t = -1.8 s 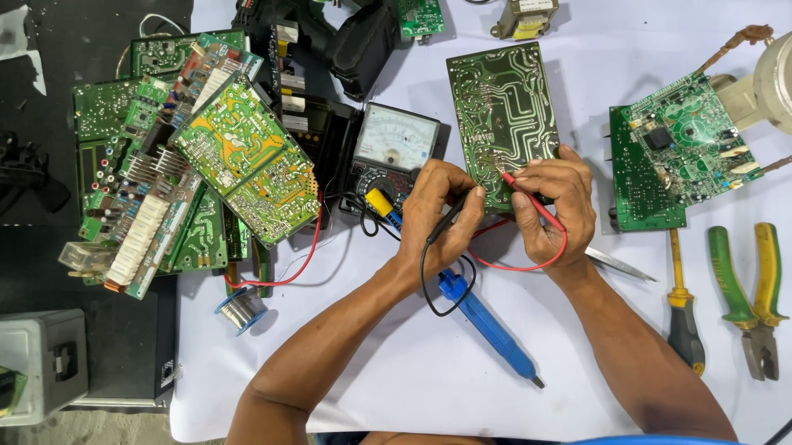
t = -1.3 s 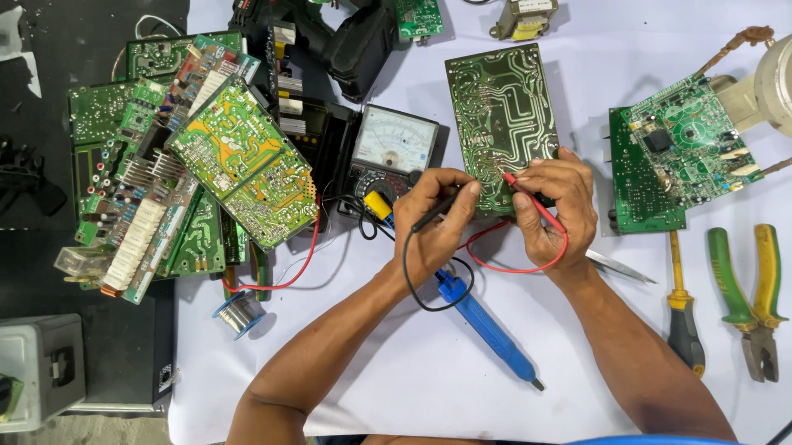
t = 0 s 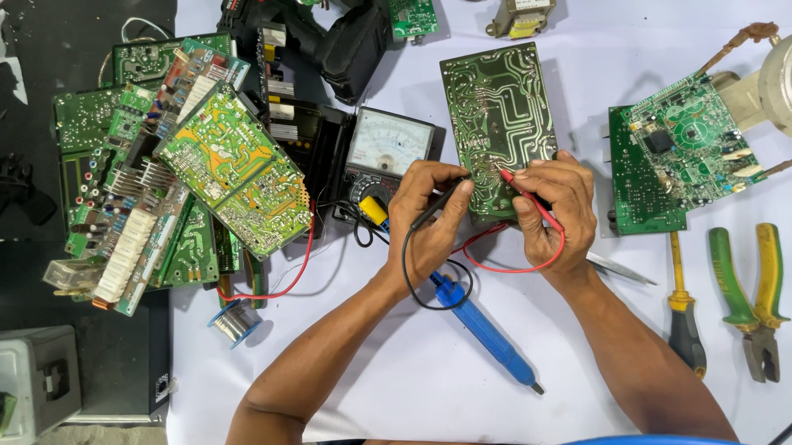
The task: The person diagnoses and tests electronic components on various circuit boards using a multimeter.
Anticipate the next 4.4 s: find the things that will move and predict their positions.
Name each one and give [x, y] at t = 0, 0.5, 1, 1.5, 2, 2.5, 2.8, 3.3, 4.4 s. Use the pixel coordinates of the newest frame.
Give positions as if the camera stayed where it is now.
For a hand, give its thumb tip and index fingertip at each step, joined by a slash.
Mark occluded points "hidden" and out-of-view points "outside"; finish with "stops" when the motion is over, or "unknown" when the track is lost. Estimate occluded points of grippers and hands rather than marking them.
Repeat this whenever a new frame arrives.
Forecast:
left hand: [466, 181]/[464, 169] [459, 178]/[459, 170] [462, 181]/[460, 172] [461, 180]/[457, 167] [460, 182]/[459, 175] [463, 188]/[464, 185] stops

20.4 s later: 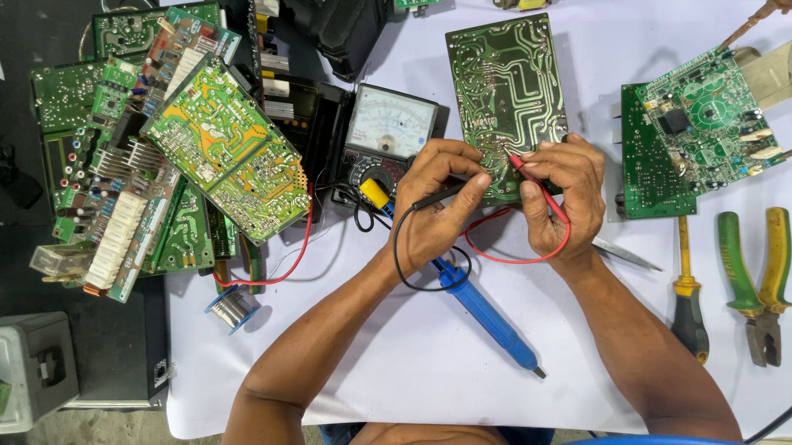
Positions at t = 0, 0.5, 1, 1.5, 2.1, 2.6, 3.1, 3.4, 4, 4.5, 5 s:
left hand: [484, 174]/[483, 172] [473, 166]/[475, 163] [484, 175]/[483, 170] [481, 173]/[481, 169] [481, 174]/[481, 170] [490, 182]/[489, 179] [482, 175]/[483, 171] [483, 174]/[482, 170] [484, 176]/[483, 172] [494, 186]/[491, 183] [483, 176]/[483, 172]

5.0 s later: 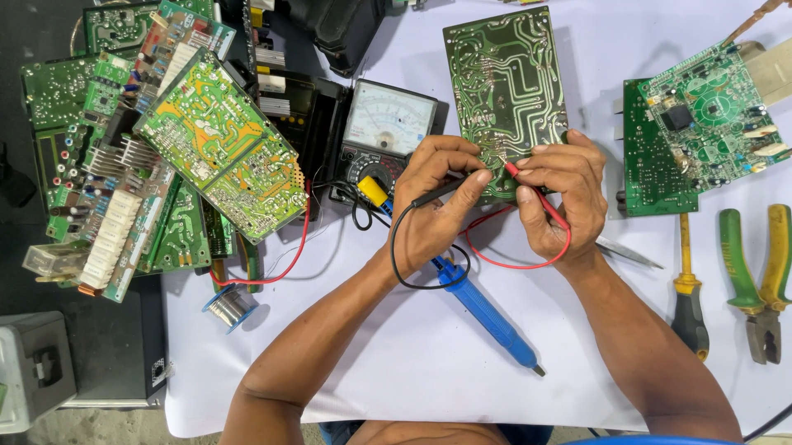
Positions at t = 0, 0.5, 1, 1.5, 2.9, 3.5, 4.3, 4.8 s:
left hand: [483, 172]/[483, 167] [491, 180]/[490, 175] [490, 175]/[489, 168] [491, 179]/[489, 172] [484, 171]/[480, 164] [478, 164]/[471, 152] stops
right hand: [521, 186]/[521, 178] [524, 189]/[524, 180] [523, 189]/[524, 180] [525, 184]/[525, 175] [524, 190]/[525, 182] [515, 178]/[517, 161] [519, 181]/[526, 162] [520, 178]/[527, 165]

